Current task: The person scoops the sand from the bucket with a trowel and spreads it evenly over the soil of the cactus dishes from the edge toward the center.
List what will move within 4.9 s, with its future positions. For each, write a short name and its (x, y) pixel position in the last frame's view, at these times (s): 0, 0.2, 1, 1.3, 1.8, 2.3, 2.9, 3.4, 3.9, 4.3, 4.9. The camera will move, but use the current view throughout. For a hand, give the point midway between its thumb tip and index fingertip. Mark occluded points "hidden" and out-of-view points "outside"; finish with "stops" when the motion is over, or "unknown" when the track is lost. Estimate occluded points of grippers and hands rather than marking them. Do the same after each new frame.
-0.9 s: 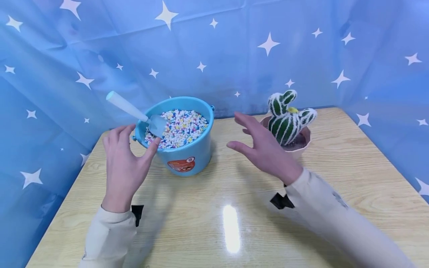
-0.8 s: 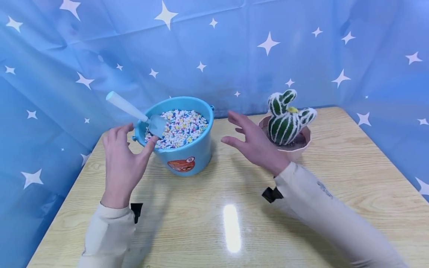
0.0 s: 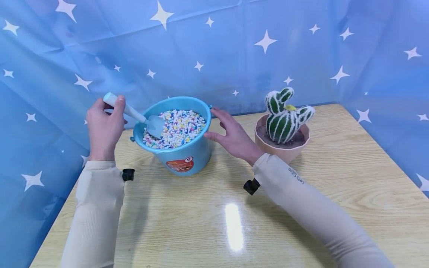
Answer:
light blue trowel: (137, 115) (138, 114) (137, 122) (138, 123) (140, 122) (140, 122) (139, 121) (135, 128) (133, 128) (137, 127) (145, 123)
left hand: (126, 100) (125, 94) (120, 104) (121, 107) (125, 106) (123, 105) (117, 104) (111, 118) (107, 122) (110, 124) (119, 118)

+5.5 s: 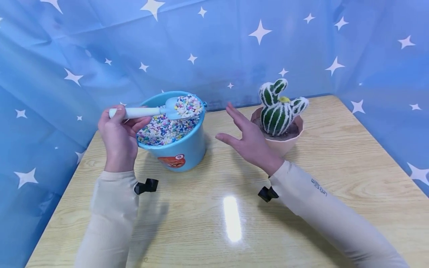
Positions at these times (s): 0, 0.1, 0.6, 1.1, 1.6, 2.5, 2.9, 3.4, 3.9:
light blue trowel: (156, 111) (159, 110) (175, 104) (195, 102) (207, 102) (217, 106) (219, 107) (222, 108) (223, 108)
left hand: (126, 106) (130, 105) (145, 97) (167, 92) (179, 91) (192, 91) (196, 90) (199, 89) (200, 89)
right hand: (226, 120) (230, 121) (251, 122) (291, 126) (307, 122) (297, 128) (296, 129) (293, 131) (292, 132)

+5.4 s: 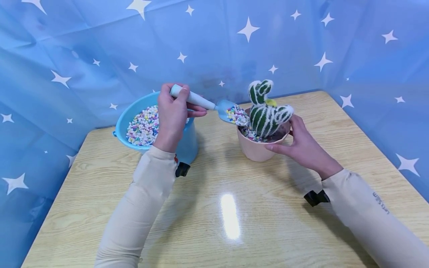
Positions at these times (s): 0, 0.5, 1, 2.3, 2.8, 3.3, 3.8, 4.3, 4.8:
light blue trowel: (212, 106) (212, 106) (215, 108) (198, 101) (137, 96) (118, 113) (118, 117) (117, 117) (122, 121)
left hand: (191, 86) (192, 85) (196, 85) (168, 77) (100, 77) (86, 96) (93, 101) (94, 101) (100, 108)

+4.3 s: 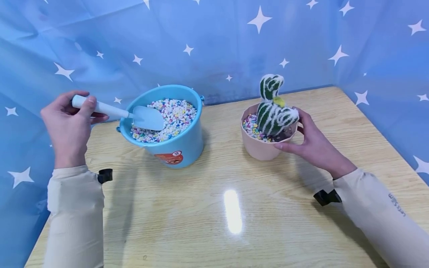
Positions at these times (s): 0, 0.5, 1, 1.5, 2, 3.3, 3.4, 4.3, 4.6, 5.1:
light blue trowel: (121, 112) (127, 117) (134, 118) (135, 118) (133, 115) (162, 105) (166, 104) (189, 106) (198, 105) (202, 109)
left hand: (98, 95) (104, 103) (111, 104) (110, 106) (108, 109) (131, 97) (135, 96) (160, 91) (170, 88) (176, 90)
right hand: (289, 125) (288, 125) (287, 126) (287, 125) (286, 127) (283, 128) stops

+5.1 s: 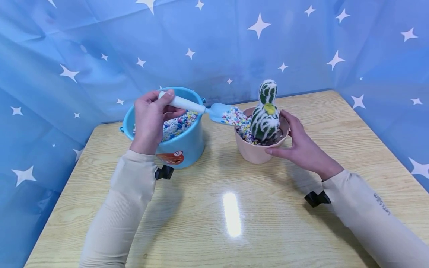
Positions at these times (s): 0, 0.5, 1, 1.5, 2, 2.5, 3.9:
light blue trowel: (202, 109) (205, 112) (211, 115) (215, 116) (218, 118) stops
left hand: (178, 91) (182, 91) (189, 91) (194, 89) (197, 91) (200, 91) (206, 87)

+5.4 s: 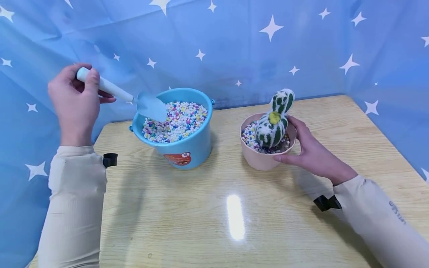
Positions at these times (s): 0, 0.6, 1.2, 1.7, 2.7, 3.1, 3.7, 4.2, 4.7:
light blue trowel: (126, 96) (133, 100) (141, 111) (143, 113) (143, 114) (147, 112) (163, 110) (179, 109) (188, 111)
left hand: (100, 66) (115, 70) (123, 91) (124, 95) (121, 105) (122, 103) (137, 99) (153, 98) (162, 97)

